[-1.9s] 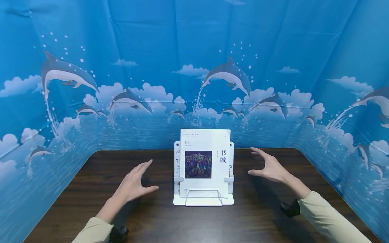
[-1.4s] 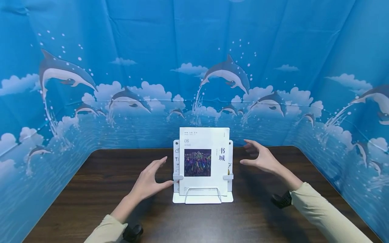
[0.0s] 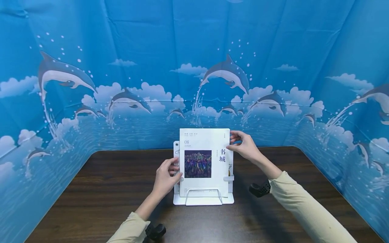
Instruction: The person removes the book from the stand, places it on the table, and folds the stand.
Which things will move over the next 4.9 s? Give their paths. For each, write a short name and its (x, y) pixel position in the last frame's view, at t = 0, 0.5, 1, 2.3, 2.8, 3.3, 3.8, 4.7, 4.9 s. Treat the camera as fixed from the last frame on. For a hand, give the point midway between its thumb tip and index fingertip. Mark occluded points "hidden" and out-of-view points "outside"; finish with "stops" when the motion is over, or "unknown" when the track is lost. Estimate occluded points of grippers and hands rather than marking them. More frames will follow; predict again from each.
white book with purple cover picture: (204, 163) (205, 163) (204, 163) (206, 163) (204, 163) (204, 160) (203, 152) (203, 141) (204, 141)
left hand: (176, 166) (177, 165) (178, 164) (178, 164) (177, 163) (176, 160) (175, 153) (173, 144) (174, 143)
right hand: (224, 138) (223, 138) (223, 140) (224, 156) (223, 154) (223, 150) (222, 143) (223, 133) (224, 132)

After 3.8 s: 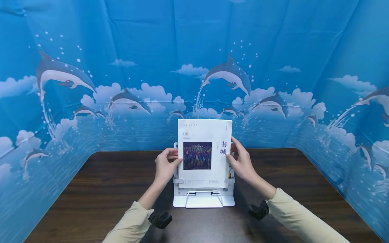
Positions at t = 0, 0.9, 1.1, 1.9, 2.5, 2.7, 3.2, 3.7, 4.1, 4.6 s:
white book with purple cover picture: (204, 154) (204, 143) (205, 143) (221, 159) (236, 172) (244, 177) (258, 184) (264, 188) (268, 189) (272, 193)
left hand: (175, 154) (173, 145) (174, 145) (191, 158) (207, 169) (215, 173) (229, 182) (235, 186) (240, 188) (245, 191)
right hand: (224, 145) (224, 134) (226, 134) (241, 144) (254, 159) (261, 163) (273, 170) (278, 173) (280, 176) (284, 179)

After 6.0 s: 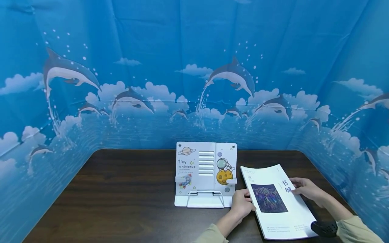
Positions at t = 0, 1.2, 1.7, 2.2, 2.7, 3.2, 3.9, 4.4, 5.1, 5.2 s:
right hand: (287, 187) (287, 190) (287, 190) (287, 191) (282, 179) (268, 173) (242, 170) (233, 168) (230, 172) (230, 172)

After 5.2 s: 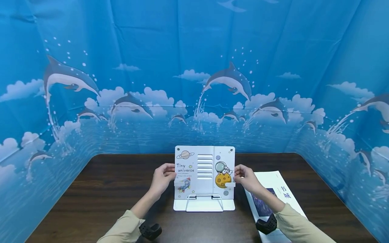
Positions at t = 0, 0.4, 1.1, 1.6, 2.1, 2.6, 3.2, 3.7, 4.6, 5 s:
white folding book stand with space cartoons: (204, 178) (204, 177) (204, 178) (202, 180) (202, 182) (202, 185) stops
left hand: (172, 170) (172, 170) (171, 172) (169, 177) (169, 184) (172, 192) (176, 194) (174, 190) (170, 171) (170, 172)
right hand: (228, 175) (228, 175) (227, 174) (225, 173) (223, 169) (221, 167) (220, 165) (224, 167) (213, 200) (211, 199)

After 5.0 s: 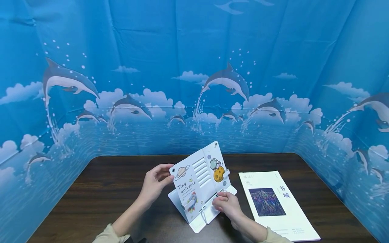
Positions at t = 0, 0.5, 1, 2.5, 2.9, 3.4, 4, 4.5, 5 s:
left hand: (170, 172) (169, 172) (169, 172) (174, 181) (179, 184) (183, 184) (188, 186) (189, 187) (183, 187)
right hand: (211, 200) (206, 202) (204, 202) (206, 196) (208, 194) (209, 191) (210, 190) (210, 190) (210, 178)

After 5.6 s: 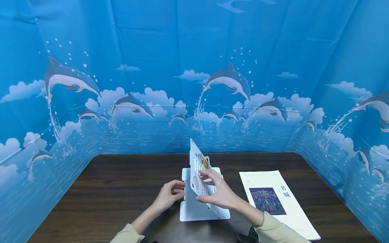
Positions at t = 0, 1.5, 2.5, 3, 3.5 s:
left hand: (181, 189) (187, 195) (190, 197) stops
right hand: (193, 184) (193, 185) (211, 181) stops

